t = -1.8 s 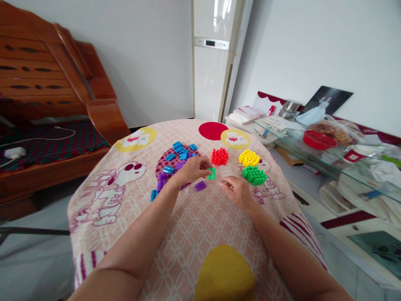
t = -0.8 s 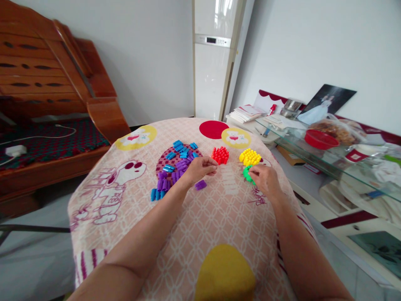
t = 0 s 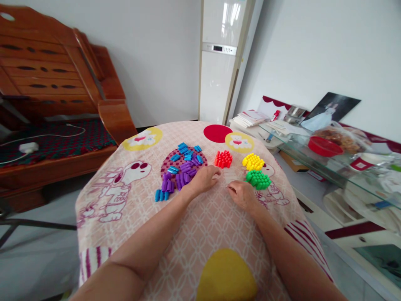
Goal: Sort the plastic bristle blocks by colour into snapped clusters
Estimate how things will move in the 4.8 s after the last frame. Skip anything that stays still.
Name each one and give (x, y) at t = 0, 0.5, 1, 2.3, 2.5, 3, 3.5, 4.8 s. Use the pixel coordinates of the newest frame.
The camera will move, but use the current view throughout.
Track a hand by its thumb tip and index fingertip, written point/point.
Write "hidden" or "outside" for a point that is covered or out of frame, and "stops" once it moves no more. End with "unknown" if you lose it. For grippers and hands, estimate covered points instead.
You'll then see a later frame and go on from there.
blue bristle block: hidden hidden hidden (212, 171) (211, 171) (210, 171) (205, 176) (225, 176)
left hand: (214, 179)/(219, 176) (193, 149)/(189, 141) (206, 156)/(202, 152) (212, 190)/(216, 175) (208, 186)/(214, 176) (203, 183)/(212, 178) (170, 161)/(176, 157) (211, 181)/(219, 172)
right hand: (228, 188)/(229, 192) (226, 188)/(227, 192) (225, 187)/(226, 191) (249, 181)/(248, 181) (252, 179)/(251, 179) (245, 177)/(243, 178) (232, 184)/(230, 186) (228, 178)/(228, 178)

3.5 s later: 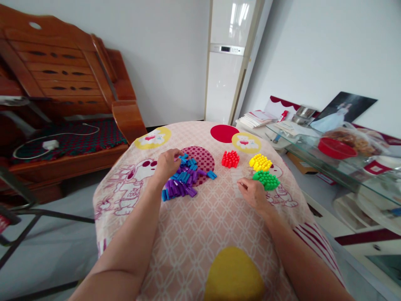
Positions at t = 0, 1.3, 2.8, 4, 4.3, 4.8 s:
blue bristle block: (212, 175) (232, 176) (235, 173) hidden hidden hidden
left hand: (179, 160)/(185, 156) (219, 180)/(226, 171) (227, 178)/(226, 177) (200, 161)/(203, 156) (205, 171)/(213, 164) (213, 184)/(215, 181)
right hand: (239, 184)/(237, 186) (235, 178)/(235, 178) (236, 177)/(232, 176) (235, 177)/(236, 180) (236, 175)/(237, 179) (231, 181)/(232, 186)

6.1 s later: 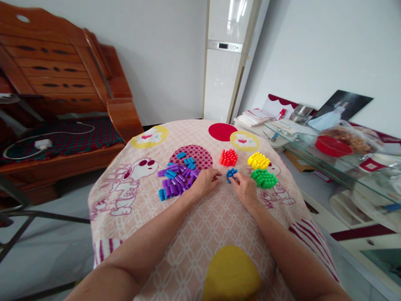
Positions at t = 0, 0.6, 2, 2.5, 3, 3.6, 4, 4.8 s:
blue bristle block: (181, 156) (181, 156) (181, 156) (183, 155) (188, 159) (195, 163) (202, 163) (224, 171)
left hand: (216, 181)/(222, 177) (189, 164)/(191, 161) (225, 183)/(228, 170) (184, 158)/(186, 150) (186, 160)/(189, 159) (193, 158)/(197, 154) (199, 163)/(202, 161) (219, 174)/(228, 168)
right hand: (230, 177)/(232, 180) (237, 173)/(238, 181) stops

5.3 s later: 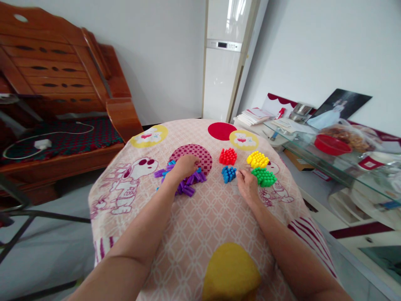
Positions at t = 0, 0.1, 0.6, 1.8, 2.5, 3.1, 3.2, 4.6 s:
blue bristle block: (199, 170) (199, 171) (209, 160) (225, 178) hidden hidden hidden hidden
blue bristle block: (167, 174) (167, 174) (167, 174) (167, 174) (167, 174) (167, 174) (167, 174) (219, 174)
left hand: (196, 167)/(200, 166) (195, 169)/(198, 169) (207, 162)/(208, 160) (215, 181)/(218, 180) (212, 174)/(215, 173) (175, 158)/(176, 156) (172, 162)/(172, 160) (219, 179)/(221, 175)
right hand: (237, 172)/(236, 177) (237, 172)/(236, 177) (238, 172)/(236, 178) (226, 183)/(225, 182) (240, 181)/(236, 176) (237, 180)/(237, 175) (238, 179)/(237, 174) (241, 176)/(238, 171)

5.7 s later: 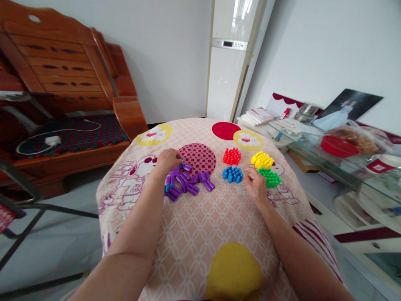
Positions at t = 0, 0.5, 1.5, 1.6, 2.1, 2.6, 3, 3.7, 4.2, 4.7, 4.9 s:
blue bristle block: (167, 189) (167, 189) (167, 189) (167, 189) (167, 189) (176, 175) (200, 177) (227, 182) hidden hidden hidden
left hand: (182, 161)/(182, 161) (223, 177)/(227, 175) (232, 185)/(232, 182) (230, 183)/(230, 181) (166, 183)/(165, 182) (174, 173)/(176, 170) (199, 169)/(203, 170) (225, 177)/(223, 172) (219, 180)/(223, 169) (214, 181)/(216, 177) (209, 185)/(213, 180)

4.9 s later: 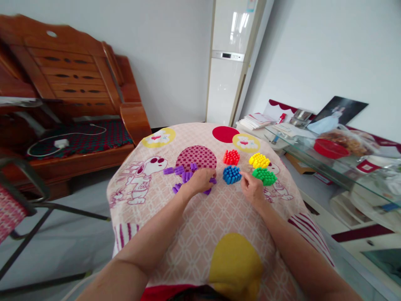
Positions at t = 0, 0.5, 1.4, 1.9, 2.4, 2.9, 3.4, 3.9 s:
purple bristle block: hidden hidden (182, 172) (232, 199) (240, 194) (245, 189) stops
left hand: (210, 183)/(214, 179) (192, 178)/(197, 176) (190, 176)/(190, 168) (230, 200)/(232, 198) (225, 202)/(230, 198) (222, 199)/(227, 196) (180, 168)/(181, 162) (199, 177)/(200, 168)
right hand: (244, 179)/(238, 174) (239, 206)/(235, 203) (241, 206)/(237, 202) (232, 206)/(232, 201) (243, 202)/(239, 200) (247, 195)/(245, 196) (246, 196)/(246, 192) (247, 196)/(246, 192)

